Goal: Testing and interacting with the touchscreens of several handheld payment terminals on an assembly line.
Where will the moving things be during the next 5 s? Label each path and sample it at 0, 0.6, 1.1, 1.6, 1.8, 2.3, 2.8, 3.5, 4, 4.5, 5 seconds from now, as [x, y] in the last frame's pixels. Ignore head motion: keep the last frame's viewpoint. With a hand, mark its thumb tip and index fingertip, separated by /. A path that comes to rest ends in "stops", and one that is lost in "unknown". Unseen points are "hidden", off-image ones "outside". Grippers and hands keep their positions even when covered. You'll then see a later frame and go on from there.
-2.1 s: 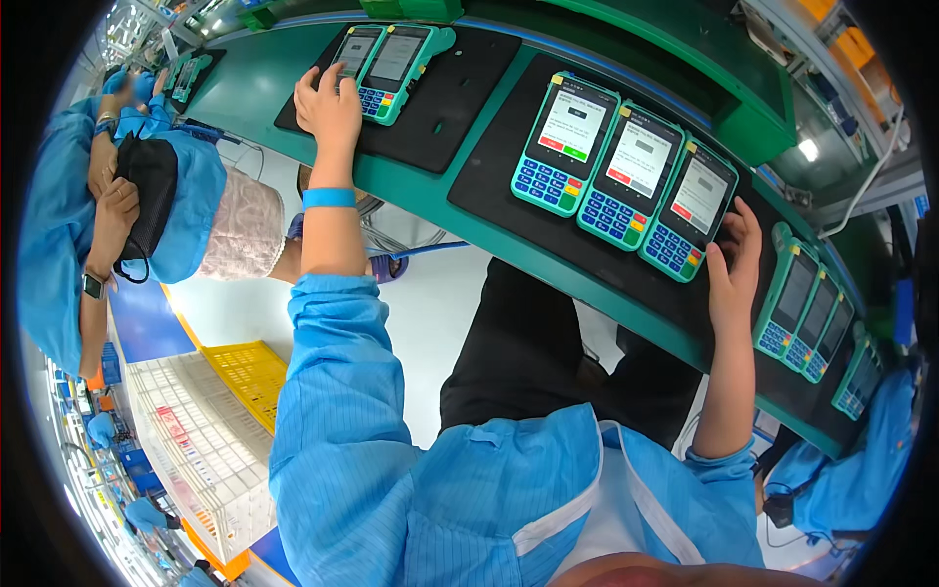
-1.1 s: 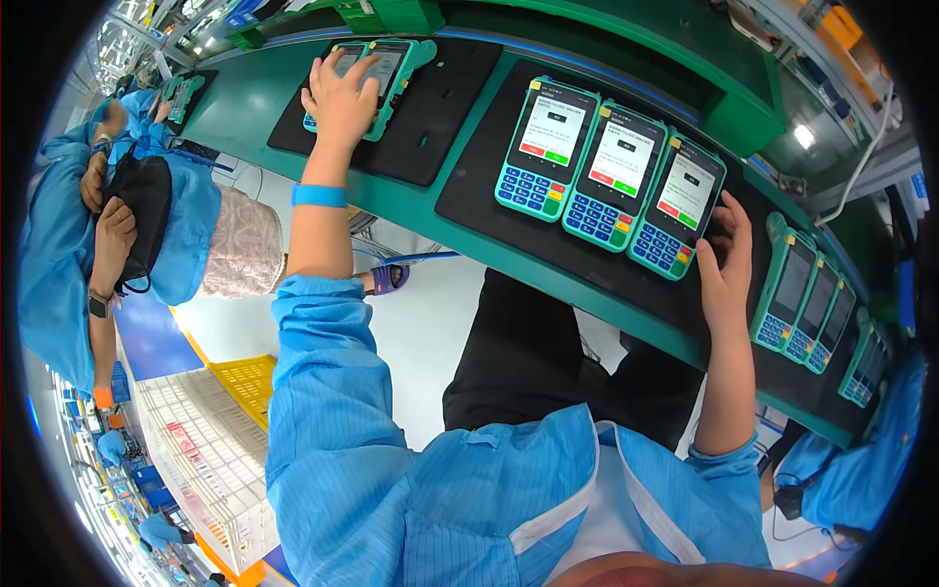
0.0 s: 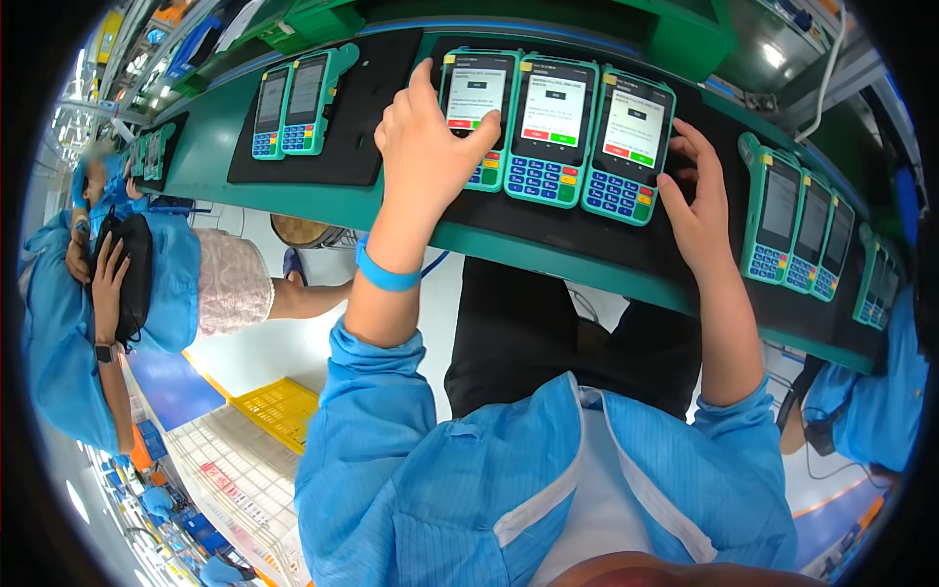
left hand: [497, 124]/[432, 68] [511, 126]/[430, 80] [394, 144]/[376, 125] [399, 134]/[390, 120] [404, 135]/[395, 119] stops
right hand: [662, 180]/[675, 126] [652, 190]/[651, 167] [653, 182]/[664, 135] [649, 185]/[675, 134] [649, 184]/[674, 134] [646, 180]/[664, 136] [651, 187]/[662, 135] [643, 194]/[663, 129] [641, 194]/[661, 129] unknown

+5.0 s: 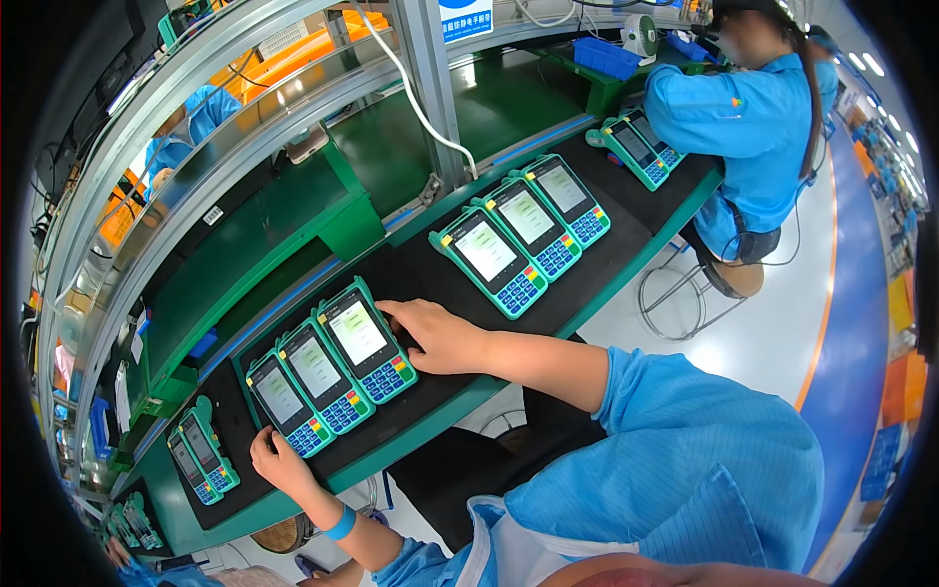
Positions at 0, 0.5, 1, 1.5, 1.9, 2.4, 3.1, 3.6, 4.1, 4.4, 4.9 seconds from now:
black tray with three green payment terminals: [329, 373] [329, 373] [329, 373] [329, 373] [329, 373] [329, 373] [329, 373] [334, 377] [340, 375] [347, 367] [350, 364]
right hand: [412, 353]/[381, 306] [412, 352]/[381, 305] [402, 352]/[374, 307] [402, 352]/[375, 307] [403, 351]/[375, 306] [403, 351]/[375, 306] [404, 350]/[376, 306] [401, 357]/[379, 313] [445, 370]/[416, 334] [448, 368]/[429, 328] [449, 356]/[442, 320]

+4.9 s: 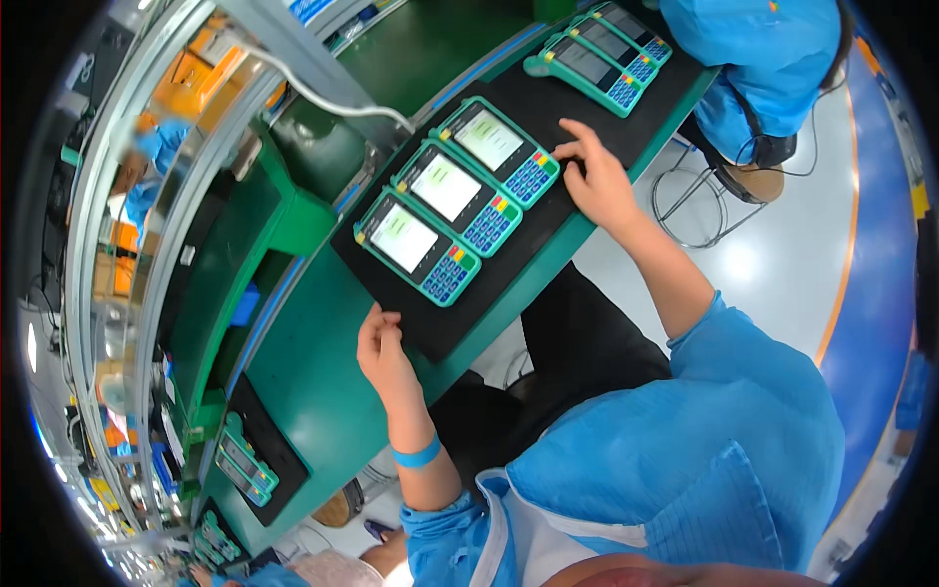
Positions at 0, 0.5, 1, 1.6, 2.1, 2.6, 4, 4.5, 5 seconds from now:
black tray with two green payment terminals: [257, 455] [253, 453] [250, 456] [296, 413] [327, 384] [338, 378] stops
left hand: [390, 327]/[394, 316] [308, 478]/[285, 472] [297, 474]/[273, 445] [378, 393]/[361, 375] [463, 374]/[433, 345] [367, 406]/[328, 392] [311, 414]/[280, 412] [278, 454]/[267, 450] [269, 441]/[277, 450]
right hand: [576, 165]/[566, 124] [577, 160]/[571, 119] [586, 154]/[577, 117] [587, 153]/[577, 112] [591, 154]/[580, 110] [590, 152]/[580, 112] [591, 149]/[582, 109] [590, 157]/[581, 115] [587, 160]/[579, 116]

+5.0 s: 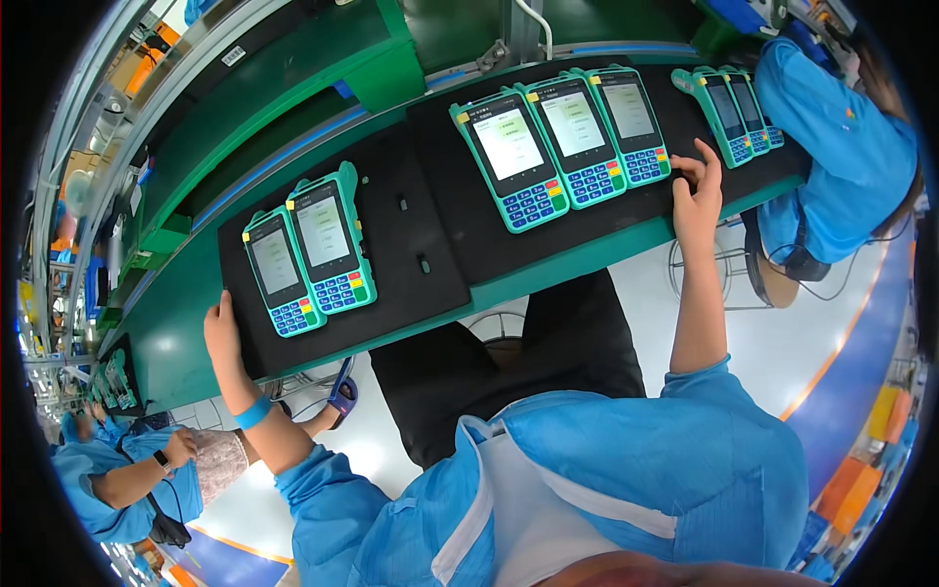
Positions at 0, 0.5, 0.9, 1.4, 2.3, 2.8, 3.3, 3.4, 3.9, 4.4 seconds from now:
black tray with two green payment terminals: [337, 252] [328, 239] [338, 230] stops
left hand: [225, 293]/[227, 306] [220, 276]/[230, 287] [233, 275]/[226, 276] [222, 289]/[220, 284] [230, 304]/[227, 300] [223, 250]/[227, 251] [224, 259]/[224, 259] [224, 262]/[224, 262] [233, 278]/[224, 280] [245, 273]/[227, 283]
right hand: [682, 181]/[697, 142] [679, 180]/[694, 142] [676, 187]/[689, 149] [677, 190]/[680, 151] [661, 195]/[658, 165] [652, 162]/[656, 150] [646, 164]/[652, 144] [646, 167]/[652, 145] [661, 178]/[661, 154] [688, 186]/[689, 163]

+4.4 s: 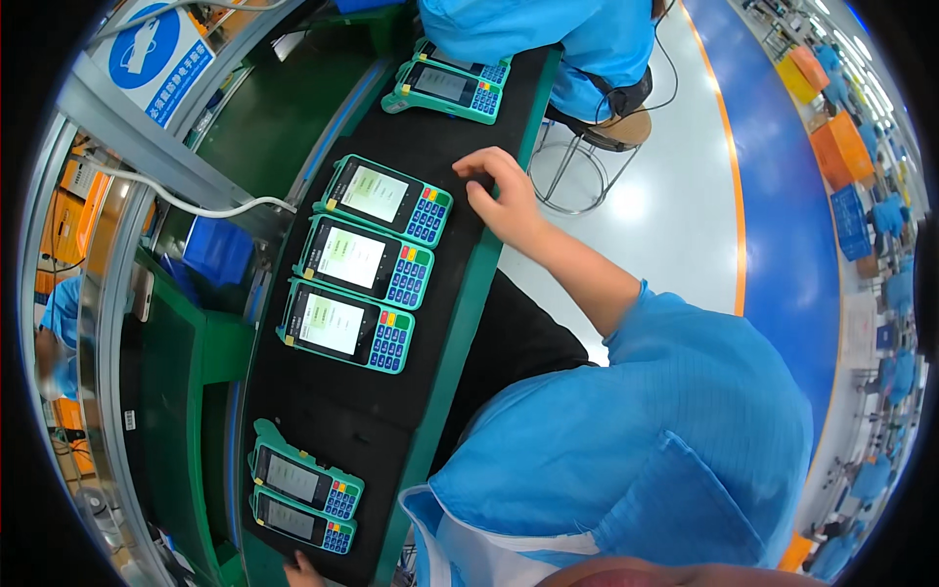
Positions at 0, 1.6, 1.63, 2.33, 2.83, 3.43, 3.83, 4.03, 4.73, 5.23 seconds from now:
black tray with three green payment terminals: [367, 270] [367, 270] [367, 270] [367, 270] [367, 270] [367, 270] [365, 233] [371, 230] [338, 261] [338, 261]
black tray with two green payment terminals: [317, 481] [317, 471] [316, 469] [322, 482] [302, 484] [302, 461] [303, 429] stops
left hand: [301, 549]/[299, 565] [245, 506]/[231, 495] [245, 510]/[232, 498] [249, 515]/[232, 529] [278, 543]/[284, 563] [278, 535]/[283, 551] [273, 511]/[279, 518] [288, 509]/[283, 518] [330, 544]/[325, 548] [357, 539]/[355, 541]
right hand: [469, 193]/[451, 178] [452, 530]/[446, 530] [453, 531]/[446, 531] [440, 542]/[435, 538] [426, 541]/[421, 538] [408, 563]/[400, 559] outside/[380, 581] outside outside [385, 576]/[383, 572]

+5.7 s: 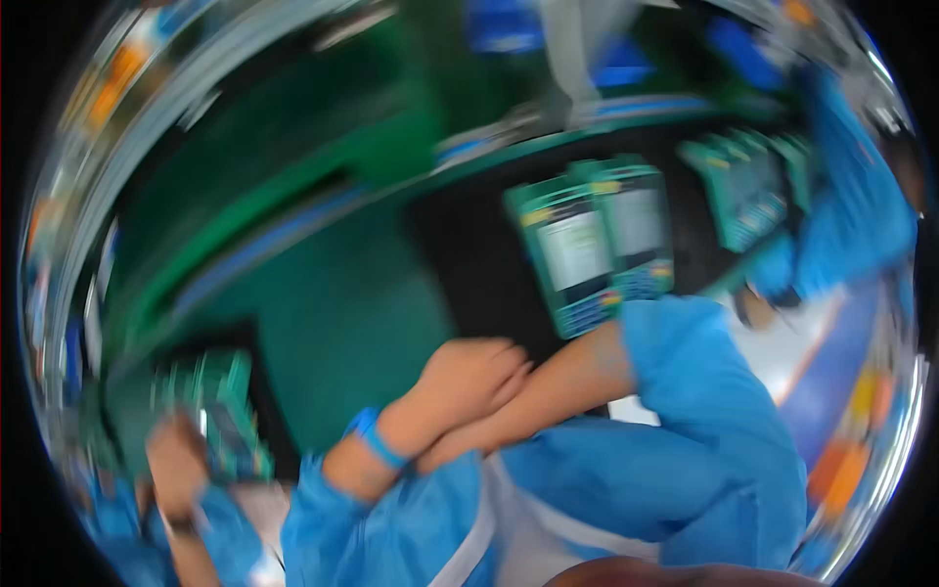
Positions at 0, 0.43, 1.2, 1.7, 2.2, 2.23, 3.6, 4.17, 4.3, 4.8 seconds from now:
black tray with three green payment terminals: [217, 411] [217, 411] [219, 419] [269, 404] [271, 417] stops
left hand: [523, 376]/[509, 371] [314, 413]/[312, 416] [158, 432]/[147, 423] [182, 414]/[167, 416] [174, 434]/[162, 427] [179, 435]/[164, 425] [277, 420]/[174, 401] [337, 399]/[216, 350] [313, 407]/[202, 367] [308, 416]/[251, 374]
right hand: [433, 450]/[432, 444] [482, 453]/[475, 447] [463, 471]/[455, 466] [463, 548]/[448, 540] [445, 526]/[427, 516] [447, 526]/[430, 516] [440, 531]/[422, 518] stops

